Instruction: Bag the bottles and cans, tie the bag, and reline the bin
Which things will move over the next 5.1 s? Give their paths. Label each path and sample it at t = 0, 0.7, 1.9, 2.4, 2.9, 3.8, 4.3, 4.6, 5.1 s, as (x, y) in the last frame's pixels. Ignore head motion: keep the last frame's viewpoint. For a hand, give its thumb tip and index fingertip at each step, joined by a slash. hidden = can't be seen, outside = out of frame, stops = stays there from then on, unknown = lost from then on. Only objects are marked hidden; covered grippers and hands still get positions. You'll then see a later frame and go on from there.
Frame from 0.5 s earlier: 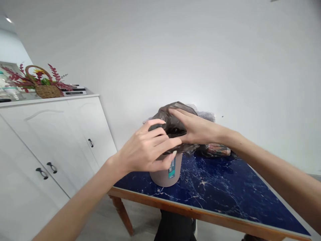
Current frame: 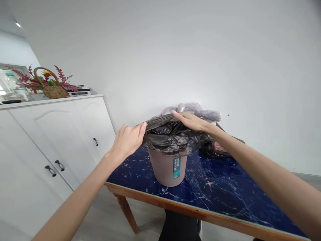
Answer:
taupe plastic waste bin: (169, 165) (166, 167) (194, 186) (237, 182) (259, 179) stops
black bin liner: (173, 135) (170, 139) (202, 159) (249, 153) (272, 150) stops
left hand: (146, 126)/(146, 128) (147, 139)/(147, 128) (145, 161)/(146, 160) (145, 162)/(146, 161) (147, 163)/(148, 162) (164, 167)/(165, 169) stops
right hand: (172, 113)/(171, 119) (179, 136)/(181, 119) (221, 175)/(207, 166) unknown

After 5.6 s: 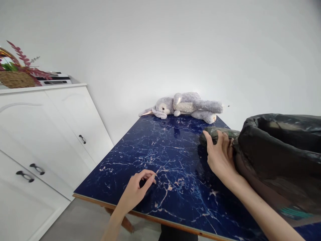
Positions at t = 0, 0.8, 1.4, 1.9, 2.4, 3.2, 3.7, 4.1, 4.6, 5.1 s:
thin black plastic bag: (219, 137) (192, 151) (174, 153) (174, 153) (183, 156) (177, 159) (179, 157) (170, 163) (171, 167) (176, 171)
left hand: (154, 176)/(157, 178) (155, 176)/(157, 178) (153, 175)/(154, 175) (175, 171)/(176, 165) (163, 155)/(164, 157) (160, 143)/(159, 146) (164, 140)/(162, 141) (153, 130)/(151, 134) (149, 130)/(149, 137) (159, 185)/(172, 184)
right hand: (215, 153)/(206, 134) (174, 163)/(170, 148) (204, 165)/(200, 154) (196, 172)/(194, 168) (209, 168)/(210, 173) (175, 188)/(171, 165) (173, 171)/(173, 163) (179, 197)/(175, 203) (173, 212)/(170, 202) (168, 204)/(160, 194)

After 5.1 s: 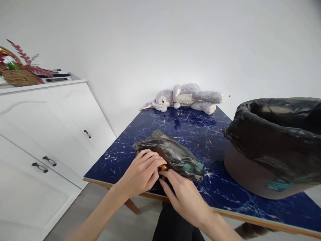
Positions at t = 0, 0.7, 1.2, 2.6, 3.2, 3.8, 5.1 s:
thin black plastic bag: (171, 155) (174, 153) (180, 156) (174, 159) (174, 161) (179, 157) (181, 165)
clear bottle with teal cap: (176, 163) (176, 163) (188, 158) (113, 139) (116, 137) stops
clear bottle with teal cap: hidden hidden hidden hidden hidden (184, 158) (103, 147)
left hand: (155, 166)/(166, 165) (170, 170)/(161, 136) (185, 170)/(182, 146) (123, 135)/(115, 130) (123, 137)/(106, 132) (179, 167)/(183, 151) (106, 135)/(99, 134)
right hand: (163, 182)/(157, 175) (191, 165)/(195, 156) (193, 163)/(198, 159) (192, 158)/(195, 163) (197, 163)/(195, 163) (199, 169)/(188, 159) (173, 185)/(169, 168)

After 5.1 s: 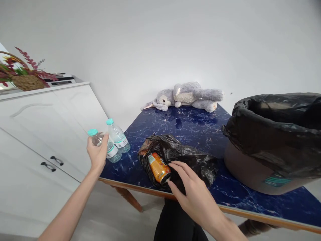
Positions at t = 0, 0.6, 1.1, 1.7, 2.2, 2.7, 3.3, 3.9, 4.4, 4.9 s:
thin black plastic bag: (178, 158) (178, 158) (178, 158) (173, 163) (174, 164) (175, 167) (186, 179) (177, 163) (177, 163) (179, 173)
orange soda can: (160, 167) (164, 165) (136, 159) (124, 155) (117, 154) stops
orange soda can: hidden hidden hidden hidden (144, 151) (146, 149) (151, 146) (134, 145) (132, 142) (132, 142)
left hand: (108, 134)/(102, 133) (121, 158)/(109, 152) (146, 165)/(136, 150) (135, 157)/(124, 150) (138, 183)/(141, 174) (152, 171)/(152, 161) (158, 168)/(160, 160) (144, 170)/(152, 159) (142, 159)/(148, 158) (153, 177)/(156, 170)
right hand: (172, 180)/(169, 164) (170, 172)/(173, 157) (177, 187)/(176, 164) (171, 169)/(159, 160) (155, 157)/(138, 153) (157, 153)/(147, 150) (150, 151)/(154, 130) (134, 149)/(133, 137) (138, 150)/(135, 135) (188, 162)/(186, 148)

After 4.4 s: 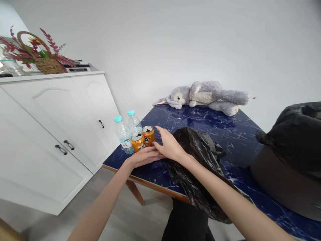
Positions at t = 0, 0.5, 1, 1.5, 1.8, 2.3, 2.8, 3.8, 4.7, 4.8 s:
thin black plastic bag: (203, 164) (204, 174) (218, 191) (228, 109) (209, 158) (200, 160) (203, 171) (205, 164) (197, 163) (198, 165)
left hand: (162, 153)/(166, 153) (174, 174)/(175, 167) (174, 160)/(177, 145) (184, 143)/(187, 143) (187, 171)/(189, 159) (185, 170)/(190, 156) (204, 234)/(218, 191) (171, 148)/(178, 130) (180, 157)/(182, 147) (180, 154)/(183, 147)
right hand: (156, 143)/(154, 127) (218, 164)/(216, 148) (258, 184)/(236, 168) unknown

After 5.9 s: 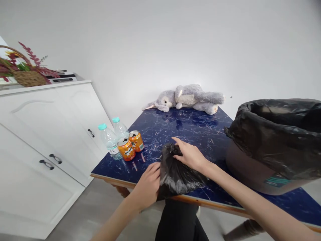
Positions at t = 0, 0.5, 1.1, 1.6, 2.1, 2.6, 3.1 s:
thin black plastic bag: (178, 174) (171, 168) (177, 168) (174, 161) (180, 162) (192, 143) (205, 136)
left hand: (164, 182)/(173, 177) (185, 213)/(183, 174) (158, 168)/(160, 166) (172, 173)/(175, 157) (158, 162)/(161, 152) (148, 157)/(152, 151) (149, 158)/(154, 155)
right hand: (177, 154)/(172, 138) (177, 169)/(171, 157) (189, 174)/(190, 177) (177, 171)/(172, 157) (161, 192)/(161, 173) (178, 154)/(181, 146) (186, 140)/(191, 137)

